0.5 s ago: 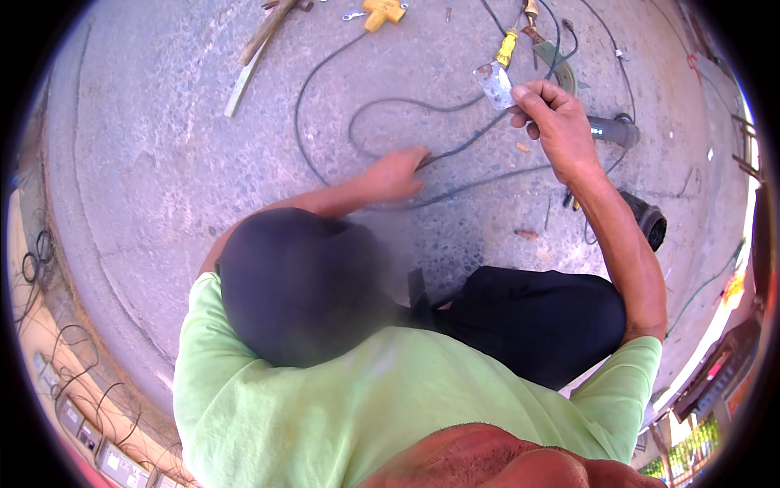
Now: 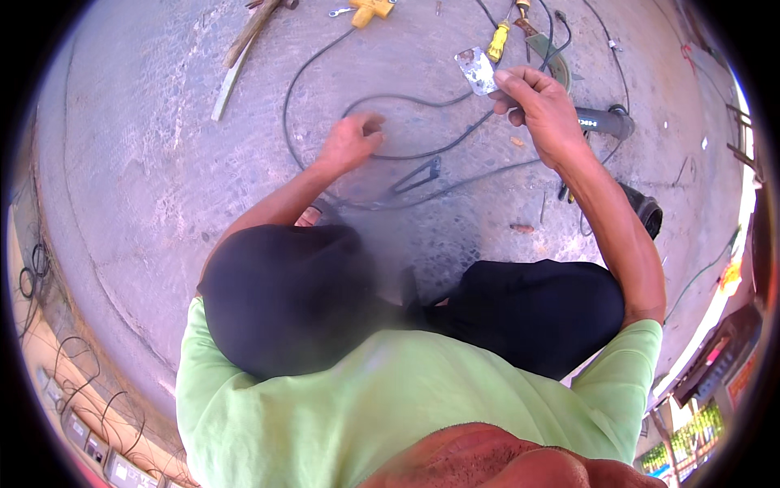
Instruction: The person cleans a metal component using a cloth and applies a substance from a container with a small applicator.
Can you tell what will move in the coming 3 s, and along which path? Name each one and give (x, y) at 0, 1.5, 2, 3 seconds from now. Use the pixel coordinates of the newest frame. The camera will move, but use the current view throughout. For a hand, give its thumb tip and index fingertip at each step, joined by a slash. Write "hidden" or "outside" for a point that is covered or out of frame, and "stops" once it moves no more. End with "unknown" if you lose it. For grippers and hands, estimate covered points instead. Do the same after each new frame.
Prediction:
small shiny metal plate: (477, 71) (539, 1) (435, 1) (483, 22)
left hand: (378, 135)/(379, 119) (306, 89)/(299, 69) (283, 84)/(284, 74) outside
right hand: (499, 76)/(493, 85) (566, 9)/(555, 22) outside/(460, 17) (507, 19)/(503, 34)

